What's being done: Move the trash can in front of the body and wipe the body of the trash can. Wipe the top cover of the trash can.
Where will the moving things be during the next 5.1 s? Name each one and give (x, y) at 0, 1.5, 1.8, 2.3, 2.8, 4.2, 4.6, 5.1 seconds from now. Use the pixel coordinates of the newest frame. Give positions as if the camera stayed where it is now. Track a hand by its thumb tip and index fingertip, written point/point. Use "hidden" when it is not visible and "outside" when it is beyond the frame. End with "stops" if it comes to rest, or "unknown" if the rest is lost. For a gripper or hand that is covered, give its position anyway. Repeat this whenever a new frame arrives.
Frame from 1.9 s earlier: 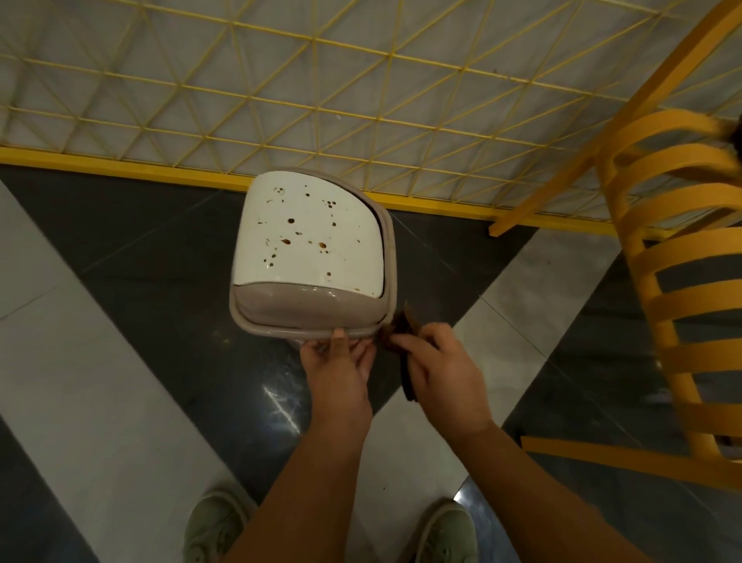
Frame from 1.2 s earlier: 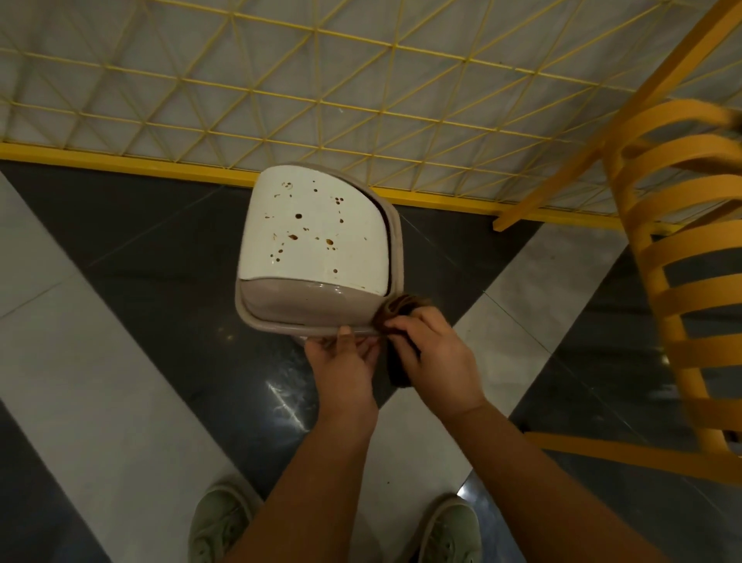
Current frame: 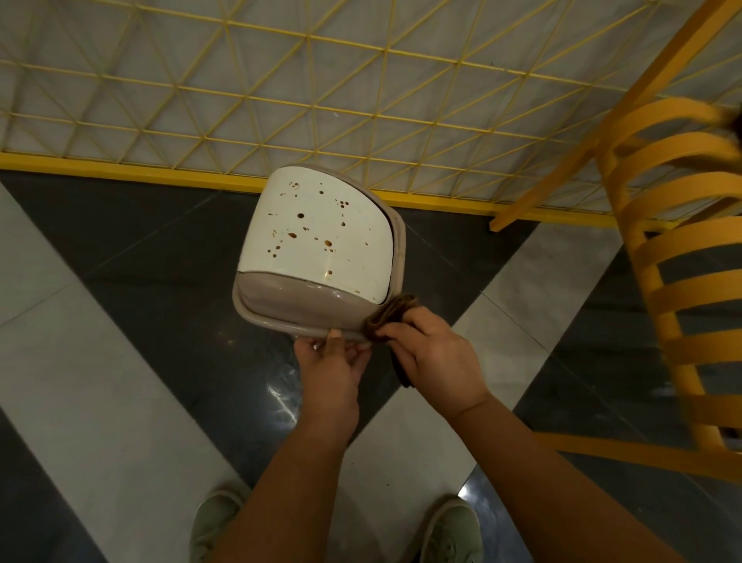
small beige trash can with white swing lid: (319, 253) (336, 251) (339, 249) (336, 251) (346, 257) (339, 260) (349, 266) (356, 267)
dark brown rag: (392, 322) (349, 334) (406, 324) (415, 324) (428, 267) (423, 237) (427, 231) (432, 225)
left hand: (341, 328)/(330, 315) (290, 324)/(296, 318) (286, 316)/(293, 310) (337, 320)/(326, 311) (325, 324)/(314, 315) (328, 287)/(310, 184) (337, 291)/(312, 192) (341, 280)/(320, 184)
right hand: (391, 337)/(381, 329) (346, 353)/(336, 330) (405, 325)/(397, 306) (419, 320)/(415, 298) (437, 254)/(435, 236) (425, 238)/(433, 203) (426, 220)/(428, 192) (433, 230)/(433, 206)

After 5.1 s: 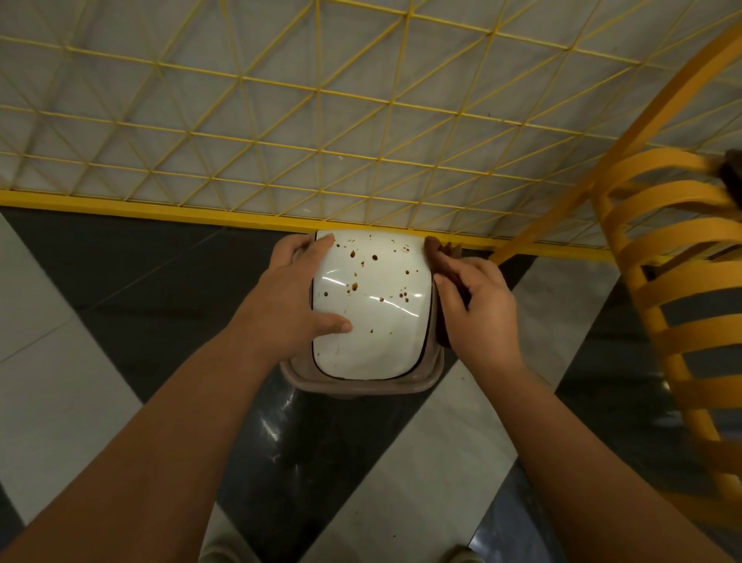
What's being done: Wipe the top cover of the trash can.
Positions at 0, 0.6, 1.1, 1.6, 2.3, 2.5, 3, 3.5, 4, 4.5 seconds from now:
small beige trash can with white swing lid: (366, 311) (367, 310) (367, 310) (371, 307) (365, 307) (374, 309) (374, 308) (376, 308) (376, 340) (368, 348)
dark brown rag: (441, 269) (428, 285) (419, 283) (408, 283) (368, 256) (416, 235) (423, 234) (428, 250) (478, 337) (419, 310)
left hand: (351, 324)/(331, 230) (348, 324)/(330, 230) (348, 324)/(330, 230) (352, 321)/(329, 231) (346, 320)/(332, 232) (346, 321)/(333, 233) (345, 321)/(333, 233) (344, 321)/(333, 232) (336, 324)/(322, 218) (428, 351)/(362, 250)
right hand: (442, 275)/(441, 251) (435, 313)/(429, 285) (427, 310)/(419, 286) (419, 318)/(407, 296) (369, 284)/(364, 262) (420, 244)/(413, 230) (437, 237)/(429, 227) (426, 219)/(417, 218) (463, 303)/(457, 290) (422, 342)/(413, 310)

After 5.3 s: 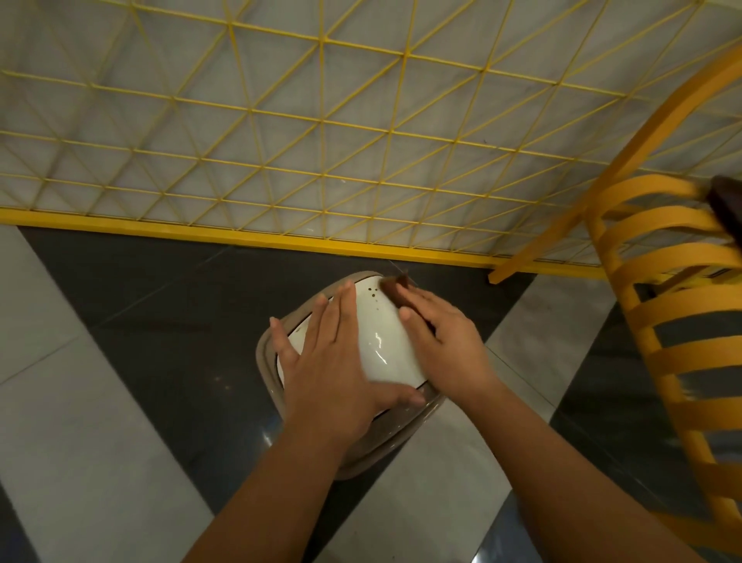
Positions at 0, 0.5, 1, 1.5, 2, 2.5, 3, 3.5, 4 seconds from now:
small beige trash can with white swing lid: (365, 362) (367, 365) (331, 366) (328, 364) (330, 361) (333, 362) (331, 362) (332, 361) (339, 361)
dark brown rag: (394, 288) (371, 279) (384, 348) (372, 332) (377, 367) (409, 386) (376, 320) (395, 367) (411, 387)
left hand: (428, 379)/(344, 272) (427, 382)/(342, 266) (351, 414)/(351, 274) stops
right hand: (401, 307)/(392, 280) (384, 286)/(371, 272) (384, 376)/(375, 346) (379, 337)/(369, 323) (381, 385)/(367, 364) (408, 356)/(400, 344) (378, 326)/(370, 312) (397, 384)/(387, 368) (412, 359)/(404, 349)

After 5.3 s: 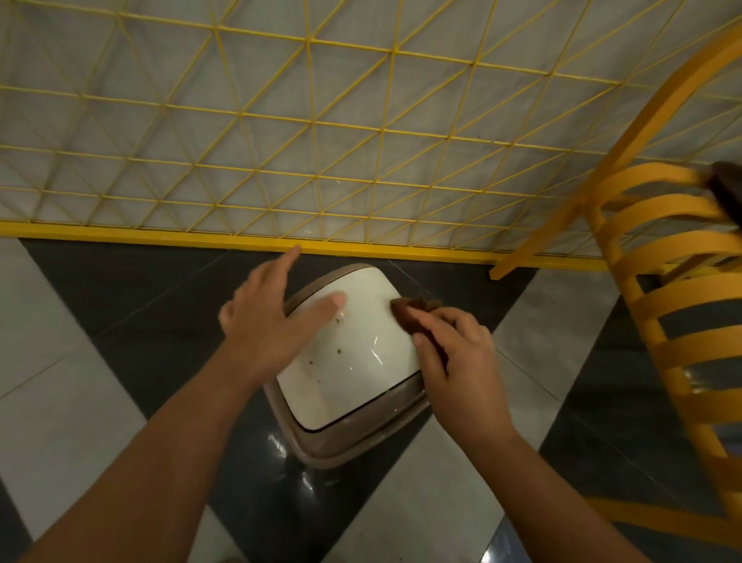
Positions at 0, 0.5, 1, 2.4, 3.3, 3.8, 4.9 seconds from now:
small beige trash can with white swing lid: (350, 361) (326, 372) (342, 354) (358, 345) (356, 348) (356, 358) (354, 347)
dark brown rag: (415, 316) (418, 289) (408, 285) (323, 360) (364, 365) (410, 390) (424, 371)
left hand: (346, 296)/(299, 243) (264, 327)/(247, 300) (287, 349)/(243, 309) (301, 315)/(312, 279) (332, 344)/(341, 289) (331, 339)/(334, 290) (333, 318)/(313, 278)
right hand: (419, 334)/(413, 304) (428, 299)/(426, 273) (415, 295)/(412, 272) (330, 404)/(316, 377) (364, 403)/(349, 374) (417, 412)/(403, 397) (428, 395)/(416, 377)

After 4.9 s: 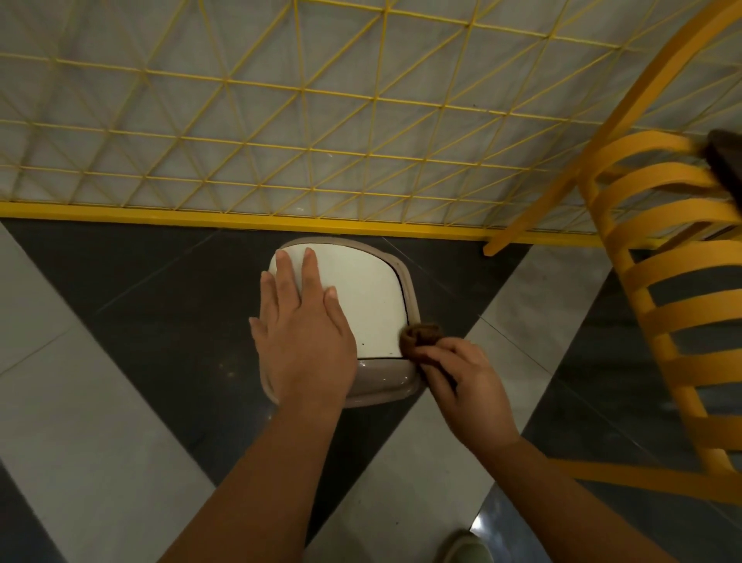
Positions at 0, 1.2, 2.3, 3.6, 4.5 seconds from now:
small beige trash can with white swing lid: (349, 318) (350, 317) (358, 319) (340, 306) (328, 314)
dark brown rag: (419, 341) (406, 264) (410, 350) (399, 261) (362, 225)
left hand: (327, 289)/(306, 250) (324, 290)/(305, 252) (331, 288)/(321, 247) (332, 352)/(281, 241) (325, 355)/(254, 251)
right hand: (423, 365)/(410, 348) (414, 272)/(407, 257) (412, 374)/(397, 349) (406, 260)/(395, 255) (358, 250)/(352, 231)

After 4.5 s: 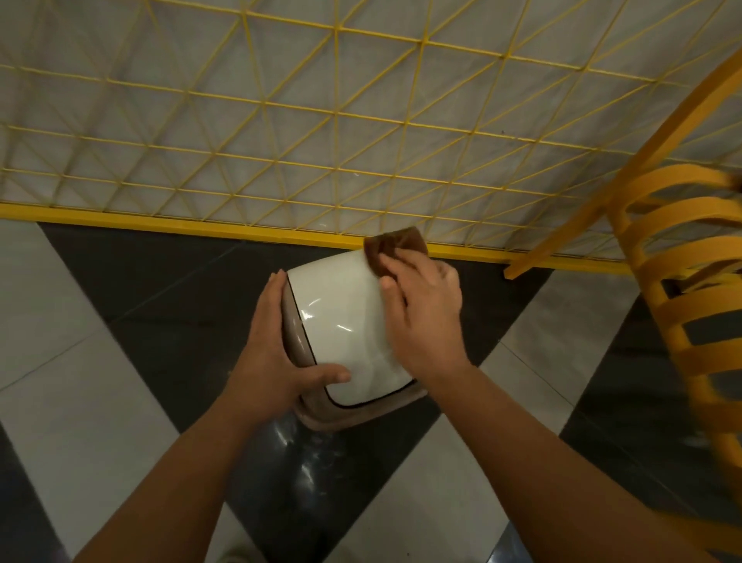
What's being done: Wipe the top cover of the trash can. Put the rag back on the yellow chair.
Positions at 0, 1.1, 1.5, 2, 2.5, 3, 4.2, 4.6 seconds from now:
small beige trash can with white swing lid: (354, 335) (378, 339) stops
dark brown rag: (393, 250) (459, 370) (493, 383) (459, 374) (459, 372) (466, 366) (477, 316) (660, 255)
left hand: (351, 379)/(284, 270) (327, 297)/(305, 261) (294, 298)/(262, 276) (296, 377)/(296, 361) (298, 377)/(297, 360) (292, 374)/(276, 350) (433, 270)/(467, 277) (625, 201)/(543, 244)
right hand: (388, 275)/(381, 254) (462, 360)/(446, 348) (502, 365)/(493, 349) (460, 362)/(458, 338) (464, 360)/(459, 337) (474, 352)/(471, 326) (528, 290)/(513, 265) (678, 270)/(658, 234)

